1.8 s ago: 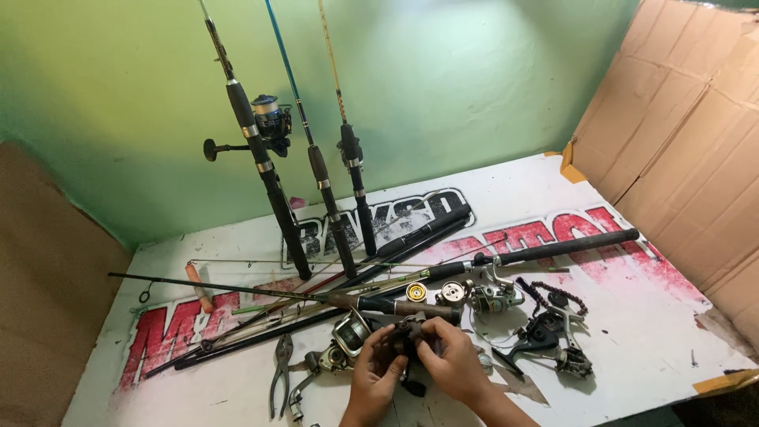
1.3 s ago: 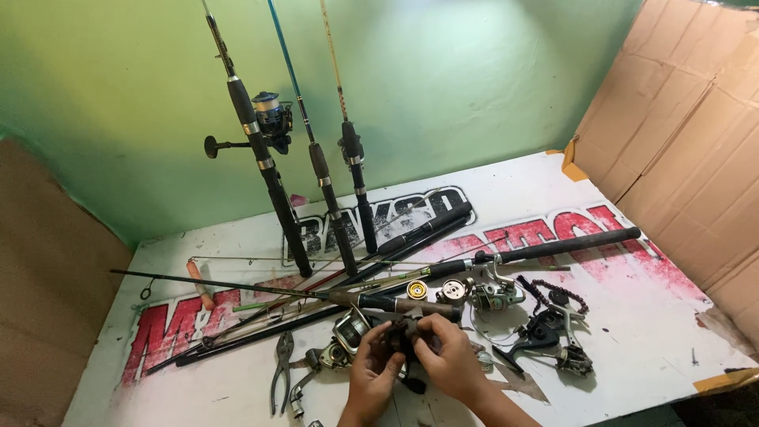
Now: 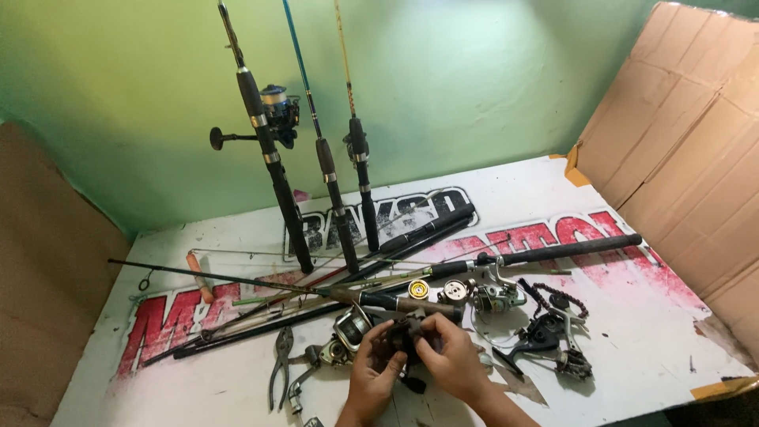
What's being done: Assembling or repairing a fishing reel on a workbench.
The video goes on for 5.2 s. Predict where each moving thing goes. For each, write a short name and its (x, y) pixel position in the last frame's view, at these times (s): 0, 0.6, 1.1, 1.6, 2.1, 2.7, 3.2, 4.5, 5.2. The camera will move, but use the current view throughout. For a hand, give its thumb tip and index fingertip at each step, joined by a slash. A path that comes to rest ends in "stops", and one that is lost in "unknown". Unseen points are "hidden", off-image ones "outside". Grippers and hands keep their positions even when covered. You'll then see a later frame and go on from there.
black fishing reel part: (394, 340) (395, 341) (395, 341) (390, 340) (389, 344) (387, 347) (385, 351) (386, 358) (389, 358)
small grey cloth: (410, 327) (413, 327) (412, 326) (408, 328) (405, 332) (405, 336) (404, 339) (401, 348) (404, 349)
left hand: (405, 355)/(393, 325) (407, 357)/(394, 324) (407, 358)/(395, 325) (401, 354)/(386, 321) (405, 370)/(386, 335) (404, 371)/(382, 337) (403, 373)/(380, 341) (405, 379)/(385, 346) (408, 381)/(388, 345)
right hand: (420, 343)/(416, 339) (420, 344)/(417, 336) (419, 337)/(415, 331) (417, 343)/(414, 338) (410, 362)/(407, 352) stops

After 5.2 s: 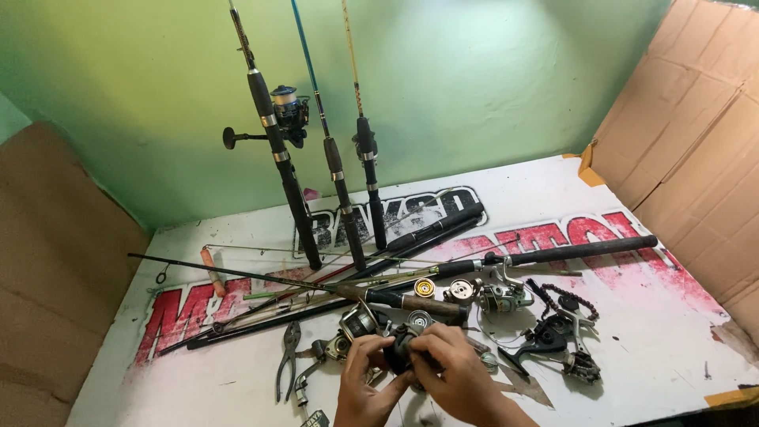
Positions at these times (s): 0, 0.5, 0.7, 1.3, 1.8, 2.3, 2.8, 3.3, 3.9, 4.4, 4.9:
black fishing reel part: (395, 353) (394, 352) (393, 351) (391, 347) (391, 344) (390, 344) (392, 345) (392, 342) (394, 337) stops
small grey cloth: (409, 345) (408, 344) (407, 345) (406, 338) (406, 336) (406, 336) (410, 339) (410, 336) (412, 330) stops
left hand: (414, 377)/(395, 341) (412, 378)/(388, 342) (409, 379)/(384, 341) (403, 375)/(381, 335) (407, 373)/(384, 334) (406, 371)/(381, 334) (407, 373)/(384, 337) (408, 370)/(385, 335) (408, 363)/(388, 328) (407, 358)/(387, 323) (407, 356)/(387, 320)
right hand: (415, 361)/(410, 352) (416, 361)/(411, 349) (410, 365)/(406, 354) (411, 363)/(409, 352) (410, 361)/(404, 350) (411, 361)/(409, 349) (415, 358)/(414, 348) (416, 356)/(415, 348) (420, 349)/(417, 340) (417, 345)/(416, 338) (417, 343)/(416, 333)

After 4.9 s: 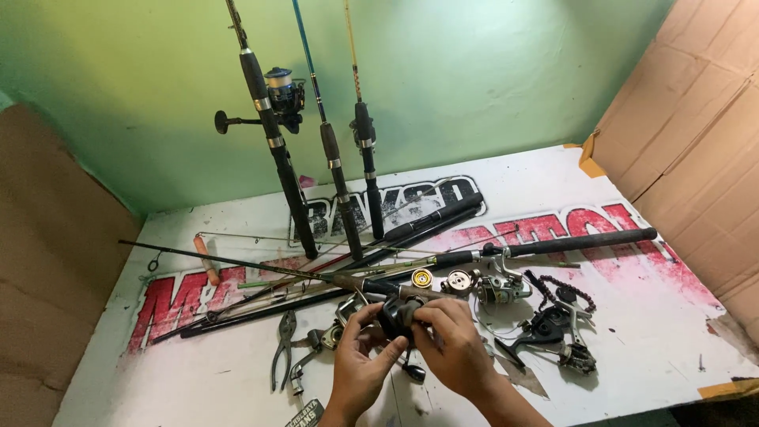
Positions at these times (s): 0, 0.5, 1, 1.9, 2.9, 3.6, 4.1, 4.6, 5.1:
small grey cloth: (409, 313) (409, 317) (409, 316) (409, 323) stops
left hand: (405, 343)/(385, 307) (400, 346)/(383, 308) (404, 343)/(389, 308) (393, 350)/(393, 311) (394, 347)/(395, 313) (398, 355)/(392, 324) stops
right hand: (415, 330)/(414, 321) (417, 340)/(414, 328) (410, 342)/(411, 328) (414, 345)/(413, 334) stops

